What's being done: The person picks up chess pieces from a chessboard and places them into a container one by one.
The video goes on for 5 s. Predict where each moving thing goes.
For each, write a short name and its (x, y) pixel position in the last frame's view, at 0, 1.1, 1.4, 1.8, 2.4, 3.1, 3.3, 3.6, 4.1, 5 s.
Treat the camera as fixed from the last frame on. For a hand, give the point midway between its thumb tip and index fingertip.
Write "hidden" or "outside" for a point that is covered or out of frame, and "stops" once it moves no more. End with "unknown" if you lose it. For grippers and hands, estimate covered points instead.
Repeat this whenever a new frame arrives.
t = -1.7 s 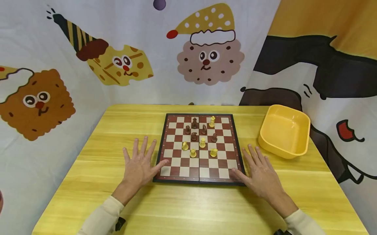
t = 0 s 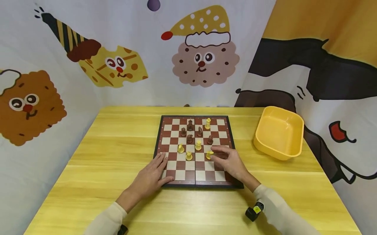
cream chess bishop: (209, 155) (210, 155) (209, 156) (210, 156) (212, 152) (222, 145) (223, 146) (226, 143) (239, 137) (271, 130)
right hand: (212, 154) (209, 155) (209, 156) (209, 156) (212, 152) (223, 144) (225, 143) (228, 140) (241, 135) (274, 127)

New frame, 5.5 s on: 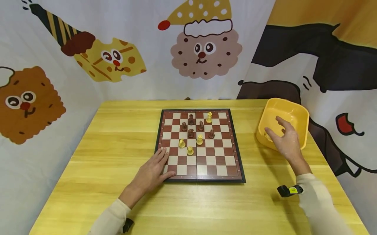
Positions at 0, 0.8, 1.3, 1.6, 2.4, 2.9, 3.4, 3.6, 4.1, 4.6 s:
cream chess bishop: (271, 127) (265, 133) stops
dark brown chess pawn: (211, 134) (211, 134) (211, 134) (211, 134) (211, 134) (211, 134) (215, 130) (219, 129) (229, 125) (248, 121)
right hand: (273, 122) (239, 129) (223, 131) (214, 130) (211, 133) (211, 133) (215, 128) (219, 128) (230, 123) (249, 119)

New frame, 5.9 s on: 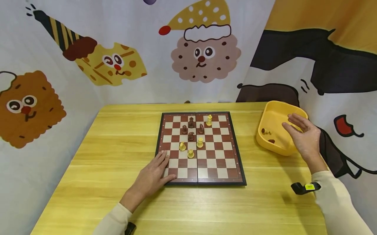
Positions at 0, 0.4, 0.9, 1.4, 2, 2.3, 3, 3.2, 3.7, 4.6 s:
cream chess queen: (209, 120) (209, 120) (209, 120) (209, 120) (209, 120) (209, 120) (208, 121) (208, 121) (208, 121) (217, 119)
right hand: (290, 119) (283, 117) (268, 112) (245, 109) (223, 106) (215, 110) (209, 118) (209, 118) (208, 118) (217, 118)

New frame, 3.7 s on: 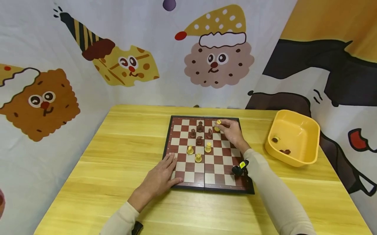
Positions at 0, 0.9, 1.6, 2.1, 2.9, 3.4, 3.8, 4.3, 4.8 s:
cream chess queen: (217, 126) (227, 124) (242, 127) (255, 127) (276, 126) (283, 131) (282, 133) (279, 145) (279, 145)
right hand: (218, 123) (227, 123) (242, 125) (255, 125) (276, 124) (284, 129) (283, 131) (283, 129) (280, 125)

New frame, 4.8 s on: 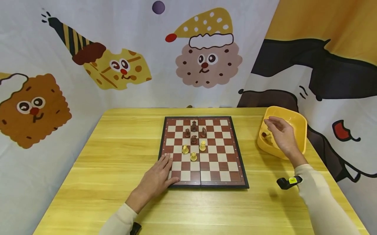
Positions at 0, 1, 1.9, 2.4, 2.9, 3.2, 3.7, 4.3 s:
cream chess rook: (203, 146) (203, 146) (203, 146) (202, 147) (203, 141) (205, 141) (209, 141) (225, 135)
right hand: (269, 120) (233, 131) (203, 142) (201, 146) (202, 140) (204, 139) (209, 138) (224, 134)

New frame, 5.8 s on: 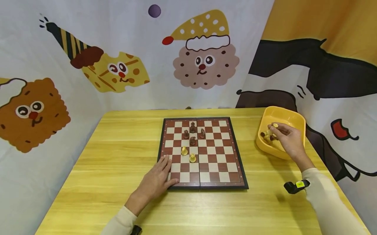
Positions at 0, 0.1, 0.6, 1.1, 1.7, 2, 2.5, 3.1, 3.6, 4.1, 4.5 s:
cream chess rook: (273, 129) (274, 128) (271, 141) stops
right hand: (272, 127) (274, 127) (276, 126) (268, 124) (250, 124) (239, 122) (224, 122) (208, 127) (200, 130) (201, 131) (203, 127)

